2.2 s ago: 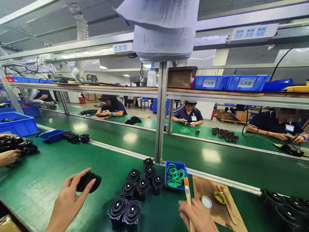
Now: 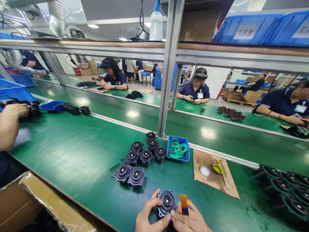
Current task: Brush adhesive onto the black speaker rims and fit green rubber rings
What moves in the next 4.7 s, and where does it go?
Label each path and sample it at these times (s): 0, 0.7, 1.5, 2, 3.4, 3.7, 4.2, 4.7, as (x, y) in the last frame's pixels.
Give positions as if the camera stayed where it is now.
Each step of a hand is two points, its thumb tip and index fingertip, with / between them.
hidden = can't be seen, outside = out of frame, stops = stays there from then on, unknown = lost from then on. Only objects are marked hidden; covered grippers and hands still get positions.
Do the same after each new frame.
wooden-handled brush with orange bristles: (185, 211) (197, 189) (191, 191) (191, 190) (187, 213) (188, 198) (181, 225) (183, 226)
black round speaker: (167, 202) (166, 198) (167, 196) (168, 198) (167, 204) stops
green rubber ring: (167, 202) (167, 202) (167, 202) (167, 205) (170, 209) (171, 209) (171, 204) (171, 204)
left hand: (166, 215)/(162, 207) (169, 216)/(164, 193) (169, 216)/(163, 195) (171, 215)/(162, 195) (163, 213)/(167, 199) (163, 211)/(166, 198) (170, 213)/(167, 195) (174, 218)/(168, 197)
right hand: (177, 222)/(172, 223) (201, 181)/(191, 190) (186, 186)/(187, 201) (188, 184)/(187, 200) (179, 217)/(178, 216) (182, 194)/(181, 203) outside/(176, 231) (178, 229)/outside

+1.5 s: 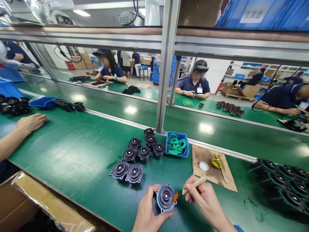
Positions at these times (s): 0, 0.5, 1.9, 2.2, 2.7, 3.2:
wooden-handled brush with orange bristles: (190, 188) (191, 187) (186, 212) (187, 196) (180, 224) (182, 225)
black round speaker: (166, 198) (166, 201) (166, 208) stops
green rubber ring: (166, 198) (166, 201) (169, 205) (170, 205) (170, 200) (170, 200)
left hand: (168, 211)/(162, 191) (170, 211)/(161, 191) (162, 209)/(166, 196) (162, 207)/(165, 194) (169, 209)/(166, 192) (173, 214)/(167, 193)
right hand: (185, 182)/(186, 197) (187, 182)/(186, 197) (179, 216)/(177, 214) (181, 192)/(181, 201) outside/(176, 230) (177, 230)/(176, 230)

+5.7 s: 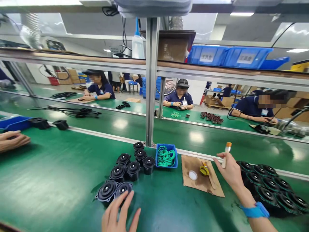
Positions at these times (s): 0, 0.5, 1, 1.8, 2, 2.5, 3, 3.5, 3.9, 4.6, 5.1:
wooden-handled brush with orange bristles: (225, 157) (166, 149) (173, 147) (169, 204) (171, 211) (177, 207) (174, 206) (175, 208) (174, 208) (171, 191) (180, 204)
black round speaker: hidden (144, 207) (149, 210) (148, 212) (149, 210) (150, 212) (151, 211) (150, 210) (151, 210) (151, 210) (150, 214)
right hand: (215, 156)/(218, 156) (163, 155)/(163, 154) (169, 149)/(170, 153) (156, 223)/(163, 211) (161, 217)/(158, 209) (169, 213)/(165, 215) (171, 205)/(168, 212) (168, 207)/(168, 219) (167, 206)/(172, 225) (165, 189)/(169, 203) (176, 204)/(176, 216)

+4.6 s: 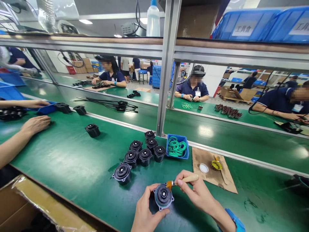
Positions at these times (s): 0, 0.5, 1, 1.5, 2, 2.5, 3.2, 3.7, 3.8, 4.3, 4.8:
wooden-handled brush with orange bristles: (182, 181) (193, 195) (189, 202) (195, 207) (190, 212) (178, 229) (173, 222) (184, 230) (182, 229) (181, 203) (177, 225)
black round speaker: (163, 196) (162, 199) (162, 205) (160, 206) (160, 205) (161, 204) (162, 208) (160, 206) (161, 206) (160, 208) (160, 208)
green rubber ring: (163, 195) (162, 199) (162, 207) (160, 208) (164, 210) (165, 208) (164, 206) (162, 205) stops
left hand: (167, 209)/(161, 190) (164, 208)/(158, 190) (166, 215)/(157, 192) (163, 217)/(156, 194) (154, 214)/(160, 201) (151, 213)/(161, 200) (157, 212)/(159, 197) (161, 215)/(158, 194) (161, 214)/(159, 194) (161, 221)/(158, 195) (163, 222)/(158, 195)
right hand: (177, 179)/(180, 192) (188, 195)/(188, 205) (185, 208)/(179, 205) (191, 210)/(186, 213) (182, 213)/(177, 214) outside/(170, 231) (173, 231)/(170, 230) (173, 228)/outside (173, 227)/outside (176, 205)/(172, 210) (176, 231)/outside

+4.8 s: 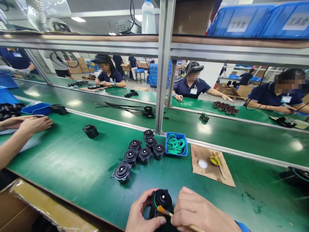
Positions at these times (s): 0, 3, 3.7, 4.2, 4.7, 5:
wooden-handled brush with orange bristles: (178, 219) (179, 137) (168, 168) (173, 190) (181, 177) (180, 173)
black round speaker: (122, 172) (155, 188) stops
left hand: (164, 218)/(159, 192) (156, 195)/(149, 179) (158, 196)/(153, 177) (155, 198)/(153, 193) (155, 194)/(149, 183) (160, 195)/(153, 180)
right hand: (176, 225)/(173, 230) (173, 139)/(176, 141) (158, 177)/(162, 177) (165, 194)/(158, 189) (176, 177)/(167, 177) (178, 164)/(173, 177)

